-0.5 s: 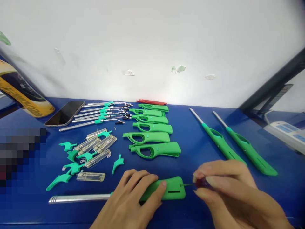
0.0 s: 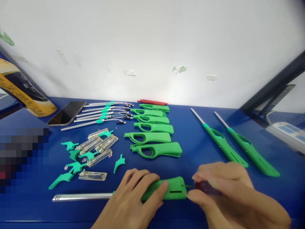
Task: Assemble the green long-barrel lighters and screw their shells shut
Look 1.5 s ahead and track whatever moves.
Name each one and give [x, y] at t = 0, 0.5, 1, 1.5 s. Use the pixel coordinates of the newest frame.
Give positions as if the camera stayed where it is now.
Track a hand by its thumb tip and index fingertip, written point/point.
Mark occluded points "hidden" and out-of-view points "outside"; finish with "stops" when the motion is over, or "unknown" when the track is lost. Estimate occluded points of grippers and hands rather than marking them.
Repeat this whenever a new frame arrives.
right hand: [189, 180]/[202, 181] [195, 179]/[197, 175] [192, 184]/[206, 178] [196, 182]/[204, 185]

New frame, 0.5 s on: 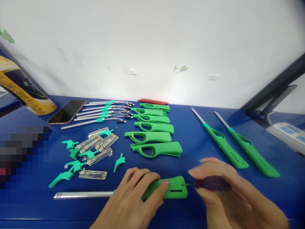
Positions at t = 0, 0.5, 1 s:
right hand: [196, 179]/[198, 175] [193, 183]/[207, 178] [197, 182]/[204, 185]

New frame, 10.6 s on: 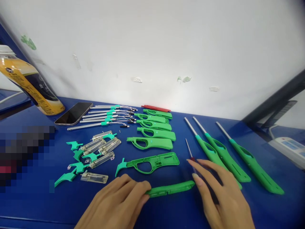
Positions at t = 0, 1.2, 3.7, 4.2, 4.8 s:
green lighter shell cover half: hidden [162, 188] [165, 165] stops
green lighter shell base half: [155, 162] [155, 162] [160, 189] [162, 192] [161, 192]
metal barrel with teal collar and wires: [102, 124] [102, 124] [97, 119] [122, 190] [123, 194]
right hand: [195, 179]/[189, 162] [181, 188]/[173, 169] [186, 194]/[170, 189] stops

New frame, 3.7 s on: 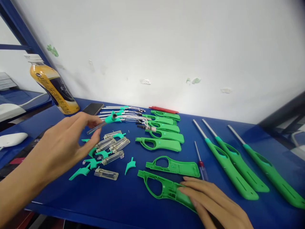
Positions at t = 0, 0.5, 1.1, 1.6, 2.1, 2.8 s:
green lighter shell base half: [169, 190] [170, 193] [170, 193] [169, 194] [171, 195] [171, 196]
metal barrel with teal collar and wires: [110, 119] [132, 187] [133, 191] [131, 187] stops
left hand: [99, 132]/[98, 127] [104, 186]/[116, 180] [123, 195]/[135, 187] [128, 189]/[133, 182] [127, 189]/[135, 180] [115, 194]/[136, 185]

